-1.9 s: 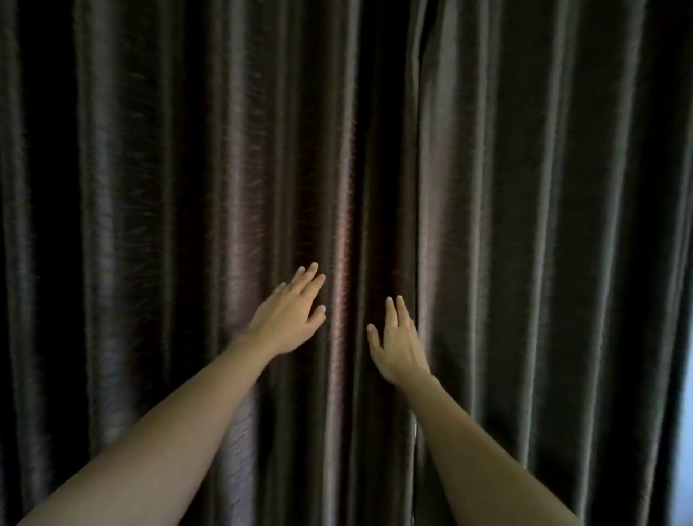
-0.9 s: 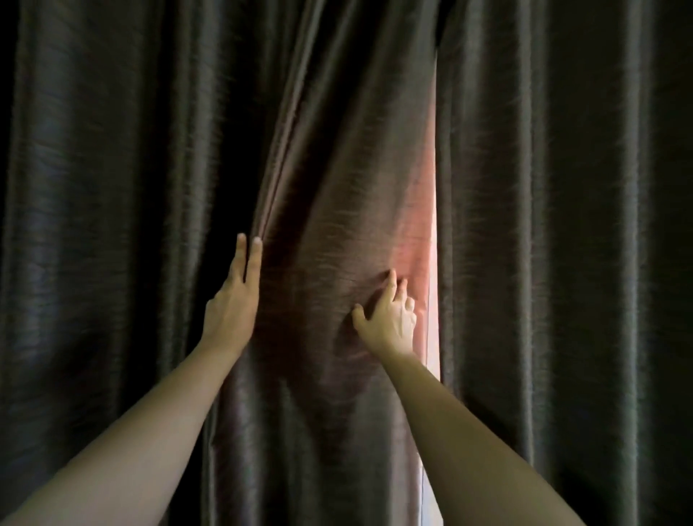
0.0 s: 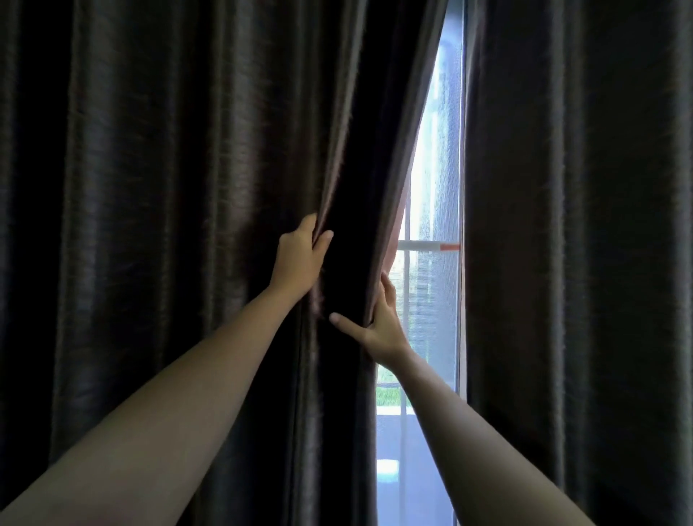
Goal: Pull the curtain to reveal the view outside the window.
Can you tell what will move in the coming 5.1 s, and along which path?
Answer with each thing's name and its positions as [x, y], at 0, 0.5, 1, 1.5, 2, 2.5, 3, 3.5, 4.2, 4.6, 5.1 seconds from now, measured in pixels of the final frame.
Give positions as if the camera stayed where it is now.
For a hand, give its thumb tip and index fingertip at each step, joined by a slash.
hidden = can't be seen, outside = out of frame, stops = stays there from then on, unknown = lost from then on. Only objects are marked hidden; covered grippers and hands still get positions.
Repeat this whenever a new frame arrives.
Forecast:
dark brown curtain panel: [211, 260] [200, 254] [189, 243] [200, 201] [172, 169] [90, 151] outside outside [33, 190] [57, 209] hidden
left hand: [327, 229]/[318, 218] [384, 210]/[367, 161] [343, 202]/[344, 180] [325, 183]/[329, 146] [240, 154]/[245, 112] [75, 129]/[75, 84] outside outside [22, 133]/[43, 93] [231, 183]/[236, 146] [452, 207]/[447, 177]
right hand: [329, 319]/[359, 269] [310, 335]/[350, 276] [348, 270]/[335, 263] [322, 235]/[341, 211] [239, 228]/[262, 193] [63, 212]/[104, 177] outside outside/[30, 170] [55, 236]/[99, 196] [267, 251]/[300, 208] [458, 285]/[492, 249]

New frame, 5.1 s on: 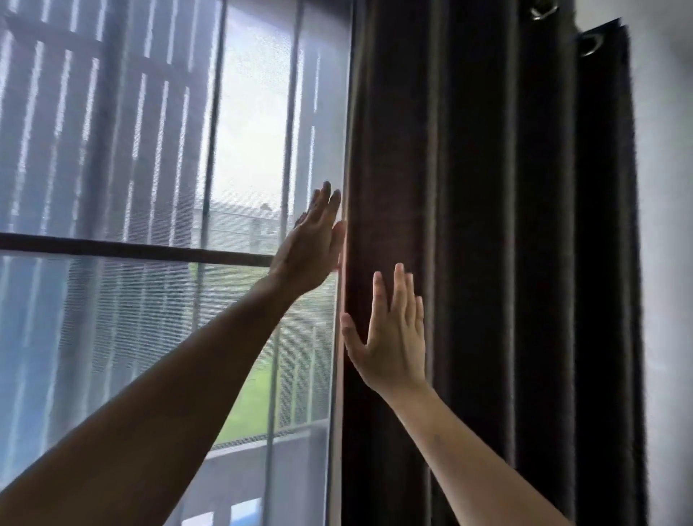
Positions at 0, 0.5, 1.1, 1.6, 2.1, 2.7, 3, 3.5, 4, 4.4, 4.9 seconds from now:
dark brown curtain panel: [487, 266] [462, 262] [525, 256] [572, 270] [601, 278] [635, 281] [652, 280] [661, 295] [661, 340] [675, 374] outside
left hand: [341, 222]/[336, 188] [457, 234]/[427, 196] [533, 230]/[507, 200] [600, 236]/[571, 205] [633, 249]/[610, 215] [658, 251]/[639, 222] [666, 245]/[648, 221] [657, 251]/[625, 233] [639, 316]/[601, 285] [654, 355]/[606, 325] [679, 366]/[638, 338]
right hand: [346, 312]/[380, 272] [411, 308]/[450, 268] [497, 296]/[539, 263] [560, 295]/[607, 266] [607, 292]/[658, 271] [632, 288]/[677, 269] [650, 284]/[683, 265] [636, 320]/[641, 305] [626, 380]/[616, 336] [634, 412]/[609, 370] [666, 425]/[647, 382]

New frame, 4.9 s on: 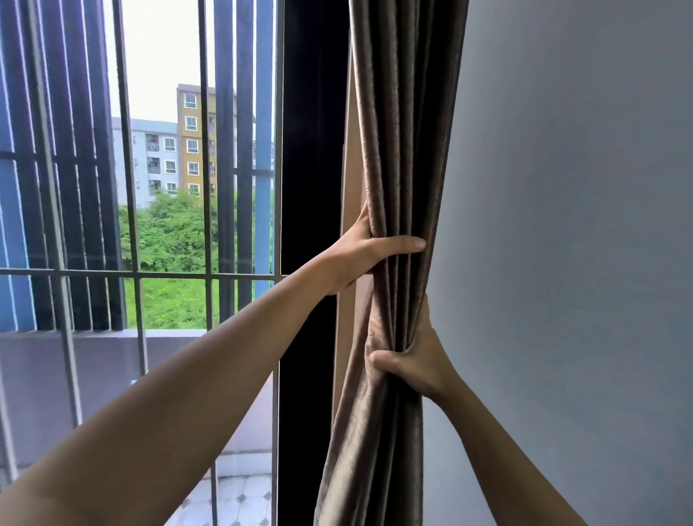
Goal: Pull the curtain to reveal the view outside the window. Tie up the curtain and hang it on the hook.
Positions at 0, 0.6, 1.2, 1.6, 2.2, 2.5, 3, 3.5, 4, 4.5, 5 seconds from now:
dark brown curtain panel: [395, 282] [386, 230] [370, 273] [355, 281] [373, 297] [371, 307] [370, 315] [377, 320] [376, 318] [374, 317] [380, 323]
left hand: [422, 251]/[401, 204] [365, 212]/[332, 169] [287, 228]/[296, 218] [259, 299]/[261, 293] [294, 316]/[294, 320] [298, 303]/[288, 319] [296, 309]/[288, 305] [315, 308]/[308, 298] [317, 311]/[306, 315] [314, 312]/[307, 315] [336, 308]/[328, 316]
right hand: [368, 357]/[394, 285] [383, 270]/[435, 212] [308, 290]/[315, 258] [308, 358]/[294, 337] [297, 443]/[279, 402] [298, 398]/[298, 381] [339, 343]/[328, 309] [308, 441]/[301, 409] [347, 379]/[337, 361] [345, 357]/[328, 324] [328, 442]/[317, 450]

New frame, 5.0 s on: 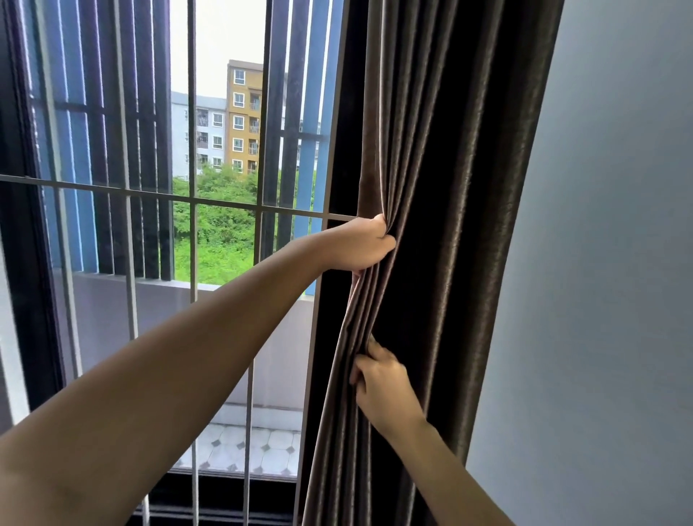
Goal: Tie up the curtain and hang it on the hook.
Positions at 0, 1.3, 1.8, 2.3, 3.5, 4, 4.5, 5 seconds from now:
dark brown curtain panel: [433, 260] [434, 265] [432, 259] [408, 281] [399, 262] [399, 247] [405, 243] [411, 255]
left hand: [389, 237]/[380, 246] [400, 246]/[389, 244] [398, 251]/[392, 248] [402, 251]/[396, 245] [375, 255]/[398, 243] [377, 254]/[395, 243] [389, 245]/[377, 235] [395, 260]/[406, 241]
right hand: [367, 377]/[355, 383] [380, 360]/[374, 327] [455, 271]/[520, 242] [401, 360]/[396, 301] [441, 242]/[421, 241] [443, 230]/[392, 237] [432, 245]/[386, 241] [349, 325]/[361, 306]

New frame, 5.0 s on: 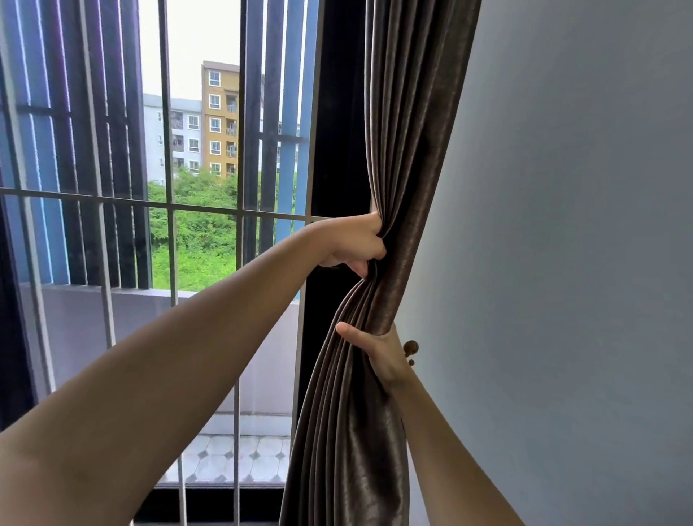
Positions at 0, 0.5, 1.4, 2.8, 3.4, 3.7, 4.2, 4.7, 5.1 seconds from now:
dark brown curtain panel: [393, 255] [419, 279] [532, 299] [376, 289] [378, 266] [387, 262] [382, 269] [380, 275] [380, 277]
brown fabric curtain tieback: hidden hidden [394, 469] [342, 444] [434, 420] [441, 409] [415, 404] [419, 402] [425, 382]
left hand: [378, 260]/[388, 241] [385, 214]/[399, 245] [400, 389]/[395, 390] [375, 387]/[359, 404] [407, 371]/[408, 362] [402, 368]/[406, 362] [410, 349]/[347, 315] [398, 344]/[355, 331] [401, 343]/[355, 331]
right hand: [335, 326]/[347, 307] [393, 341]/[401, 331] [509, 331]/[507, 309] [348, 323]/[364, 290] [356, 288]/[359, 278] [362, 286]/[366, 279] [364, 283]/[366, 275] [397, 339]/[395, 291] [415, 359]/[412, 344]

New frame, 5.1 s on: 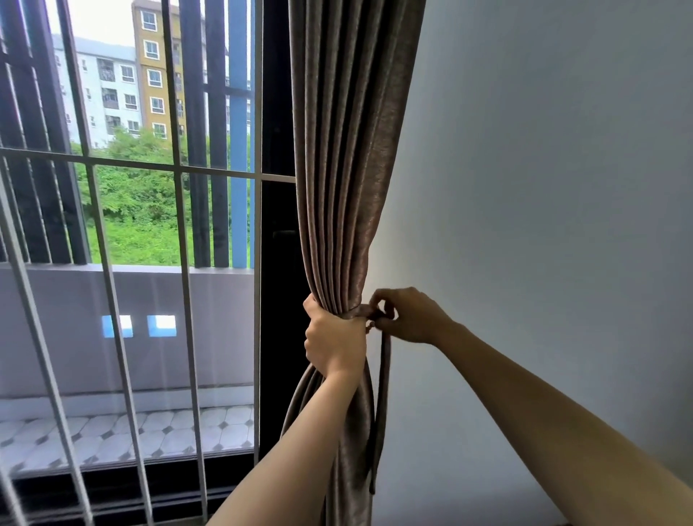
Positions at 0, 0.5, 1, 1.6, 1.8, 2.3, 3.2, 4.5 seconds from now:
brown fabric curtain tieback: [384, 342] [348, 345] [342, 346] [332, 341] [324, 345] [332, 344] [330, 342] [327, 331]
left hand: [360, 305]/[313, 296] [337, 320]/[331, 288] [334, 323]/[338, 302] [317, 309]/[310, 284] [311, 315]/[312, 304] [306, 294]/[298, 287] [301, 274]/[301, 277] [286, 309]/[268, 314]
right hand: [374, 321]/[372, 306] [364, 288]/[338, 298] [362, 283]/[336, 290] [347, 288]/[333, 293] [312, 309]/[338, 280] [311, 323]/[337, 269] [312, 317]/[335, 264] [327, 334]/[347, 286]

